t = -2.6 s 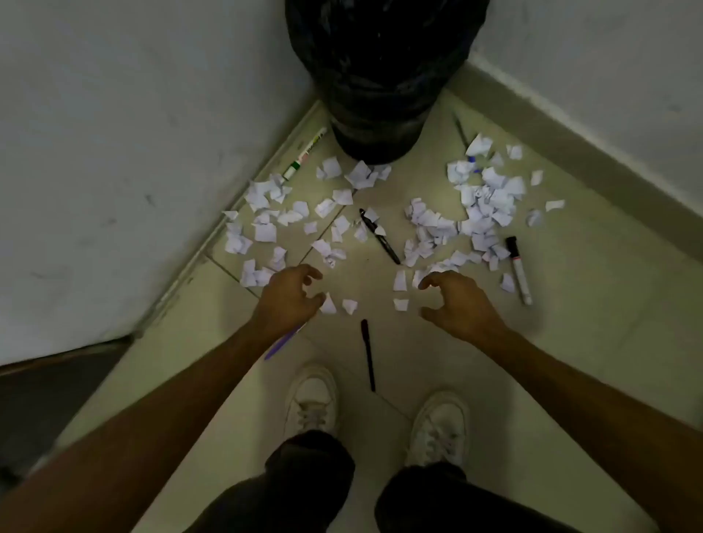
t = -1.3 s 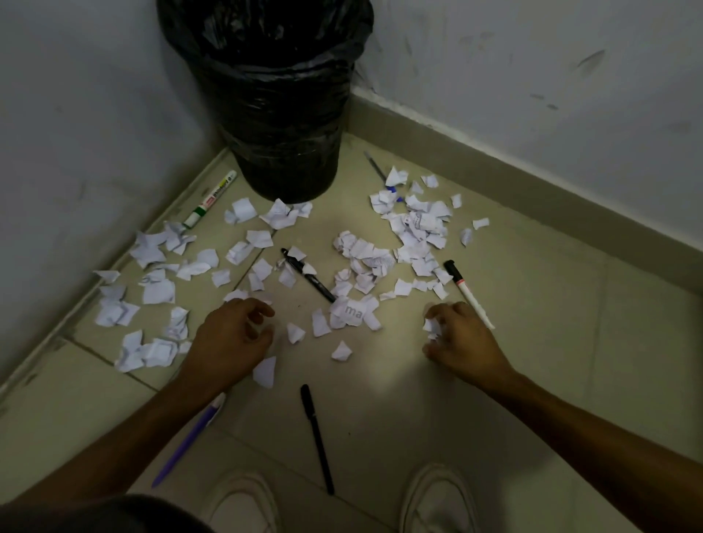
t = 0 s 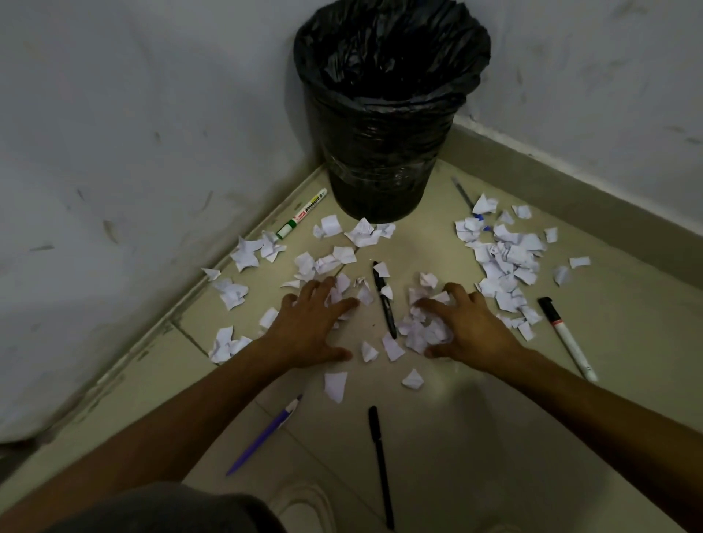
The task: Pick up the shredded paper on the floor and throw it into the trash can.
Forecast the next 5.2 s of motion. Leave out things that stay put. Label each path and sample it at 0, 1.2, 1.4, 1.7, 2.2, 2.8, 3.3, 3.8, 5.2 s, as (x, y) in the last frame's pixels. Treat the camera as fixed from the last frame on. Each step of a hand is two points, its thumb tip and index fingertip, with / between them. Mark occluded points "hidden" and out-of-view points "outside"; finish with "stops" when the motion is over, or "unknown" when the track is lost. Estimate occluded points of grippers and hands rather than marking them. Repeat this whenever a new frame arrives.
bunch of white paper scraps: (423, 324) (437, 15) (413, 9) (391, 56) hidden hidden hidden hidden hidden
bunch of white paper scraps: (242, 286) (242, 286) (242, 286) (242, 286) (242, 286) (269, 323) (275, 315) (276, 313) (342, 345)
left hand: (351, 350)/(354, 297) (374, 5)/outside (375, 43)/(389, 43) (347, 32)/(365, 22) (336, 11)/outside (267, 312)/(266, 282) (263, 288)/(264, 260) (279, 369)/(242, 324) (325, 341)/(331, 337)
right hand: (426, 353)/(421, 301) outside outside (388, 47)/(377, 42) (402, 13)/outside (434, 309)/(434, 277) (427, 292)/(424, 265) (361, 271)/(345, 231) (376, 358)/(371, 350)

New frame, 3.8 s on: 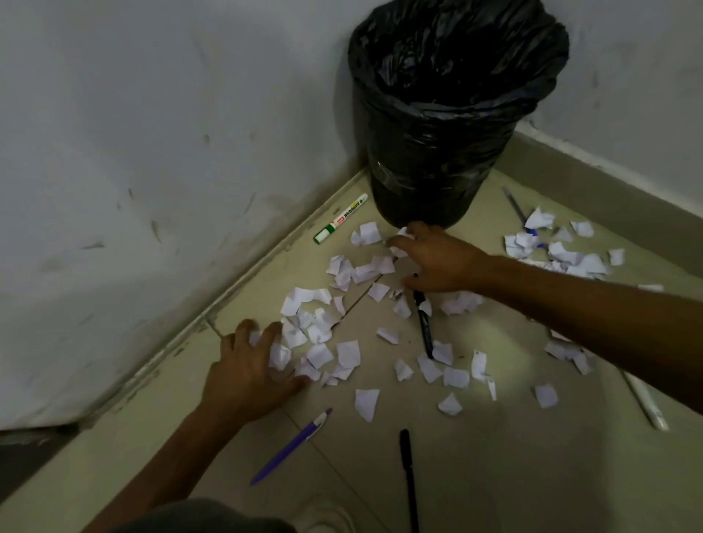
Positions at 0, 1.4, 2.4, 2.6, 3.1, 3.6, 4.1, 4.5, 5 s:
bunch of white paper scraps: (313, 324) (378, 361) outside outside hidden hidden hidden hidden hidden
bunch of white paper scraps: hidden hidden hidden hidden (383, 378) (383, 378) (342, 301) (378, 325) (382, 329)
left hand: (311, 379)/(275, 329) (358, 354)/(364, 349) (460, 50)/(448, 29) (449, 38)/outside (389, 102)/(387, 61) (358, 275)/(376, 242) (324, 324)/(328, 289) (355, 324)/(366, 280) (352, 320)/(369, 273)
right hand: (400, 283)/(386, 240) (411, 377)/(406, 367) outside (467, 14)/(474, 11) (488, 72)/(484, 55) (466, 275)/(455, 257) (453, 307)/(439, 274) (448, 304)/(424, 277) (469, 335)/(436, 302)

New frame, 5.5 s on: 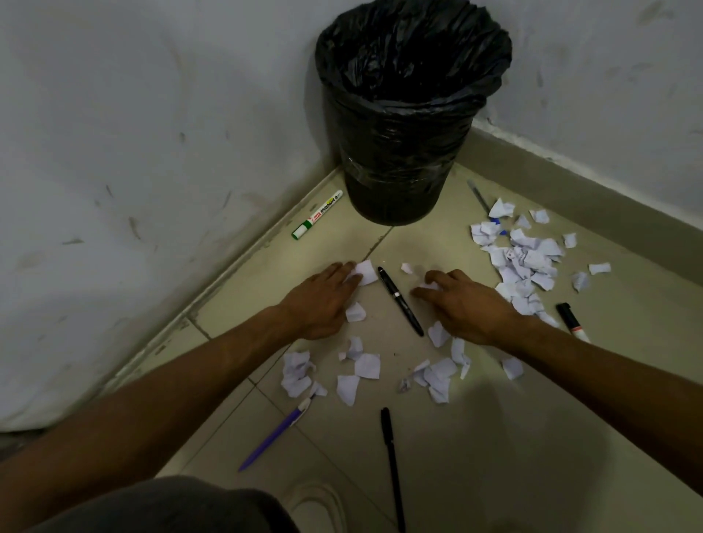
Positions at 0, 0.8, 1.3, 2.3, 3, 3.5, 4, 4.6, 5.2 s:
bunch of white paper scraps: (356, 313) (371, 353) (375, 358) outside hidden hidden hidden hidden hidden
bunch of white paper scraps: (523, 264) (523, 264) (523, 264) (523, 264) (523, 264) (514, 264) (490, 297) (453, 333) (432, 345)
left hand: (343, 314)/(355, 275) (326, 374)/(327, 312) (361, 384)/(360, 305) (398, 41)/(393, 38) (351, 71)/(368, 26) (367, 266)/(378, 245) (345, 279)/(354, 253) (387, 361)/(383, 309) (367, 364)/(369, 330)
right hand: (437, 315)/(414, 291) (448, 395)/(448, 329) (405, 407)/(394, 339) (466, 90)/(468, 96) (448, 54)/(441, 44) (499, 285)/(506, 254) (466, 263)/(468, 231) (460, 372)/(462, 313) (457, 399)/(457, 329)

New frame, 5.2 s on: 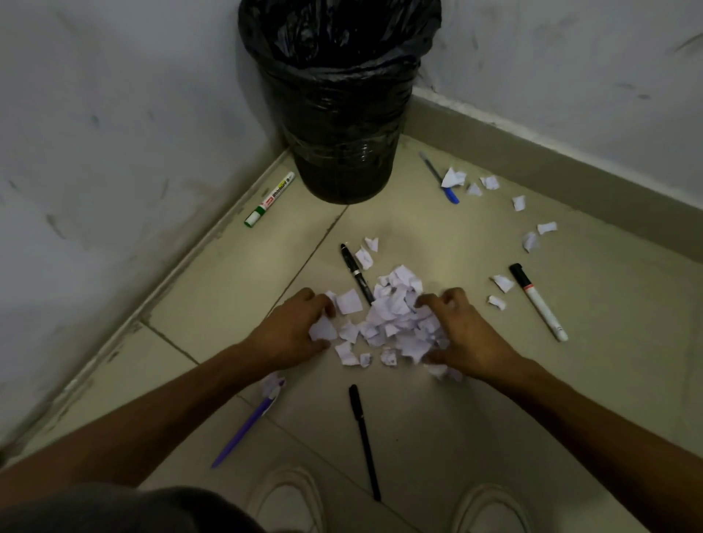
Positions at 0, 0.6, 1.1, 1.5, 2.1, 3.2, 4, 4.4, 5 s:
bunch of white paper scraps: (395, 316) (380, 313) (421, 254) (448, 34) (320, 60) hidden hidden hidden hidden
left hand: (332, 342)/(332, 309) (344, 323)/(348, 308) (330, 262)/(330, 256) outside outside (272, 374)/(270, 369) (362, 286)/(370, 272) (366, 278)/(374, 267) (353, 278)/(360, 272)
right hand: (422, 365)/(418, 298) (397, 321)/(391, 298) (420, 256)/(418, 261) (427, 24)/(439, 40) (338, 61)/(309, 32) (440, 375)/(439, 334) (519, 243)/(524, 219) (505, 211)/(505, 199) (483, 207)/(473, 202)

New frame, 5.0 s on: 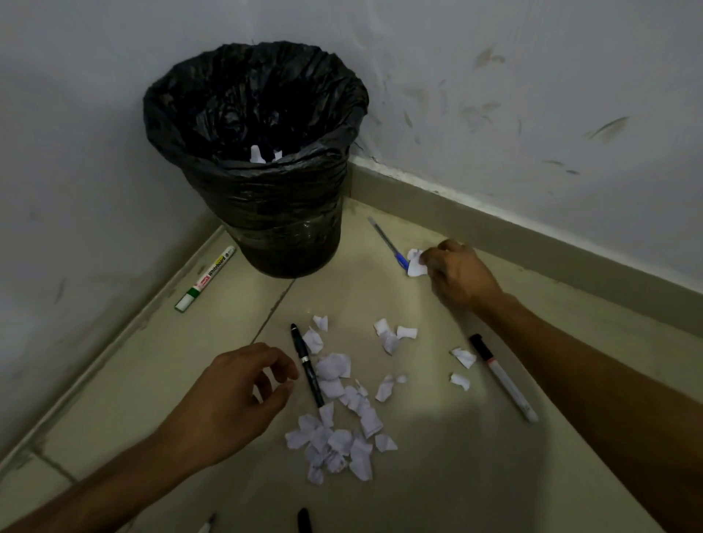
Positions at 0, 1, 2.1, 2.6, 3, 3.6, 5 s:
bunch of white paper scraps: (343, 423) (343, 423) (359, 417) (355, 415) (362, 411) (353, 363) (260, 150)
black pen with silver band: (306, 365) (294, 372) (251, 387) stops
left hand: (290, 387)/(297, 381) (285, 371)/(301, 352) (325, 483)/(328, 380) (324, 456)/(326, 365) (359, 473)/(354, 375) (322, 373)/(322, 374) (253, 315)/(283, 307)
right hand: (435, 276)/(425, 269) (408, 329)/(402, 325) (423, 408)/(425, 359) (433, 414)/(435, 369) (362, 464)/(364, 390) (360, 371)/(355, 359) (401, 274)/(395, 259)

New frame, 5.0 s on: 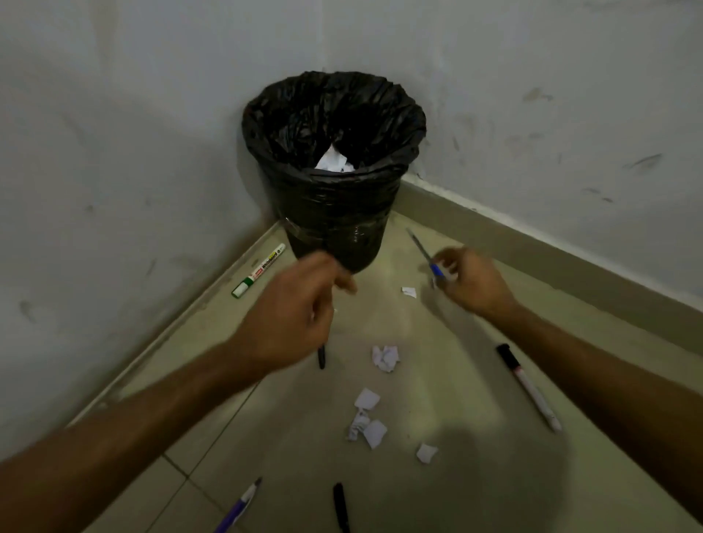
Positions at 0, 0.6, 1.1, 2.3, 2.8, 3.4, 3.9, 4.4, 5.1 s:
small bunch of white paper scraps: (370, 412) (370, 412) (380, 397) (364, 397) (390, 368) (392, 362) (386, 390) (378, 391) (328, 115)
left hand: (322, 296)/(348, 292) (336, 371)/(352, 342) (365, 437)/(367, 362) (318, 383)/(333, 365) (319, 382)/(338, 366) (332, 319)/(346, 304) (316, 342)/(332, 329) (324, 346)/(332, 329) (294, 77)/(288, 65)
right hand: (440, 279)/(435, 265) (397, 334)/(383, 311) (438, 470)/(430, 387) (356, 410)/(353, 383) (386, 374)/(390, 374) (387, 368)/(394, 363) (389, 399)/(386, 398) (381, 393)/(384, 389) (328, 118)/(338, 113)

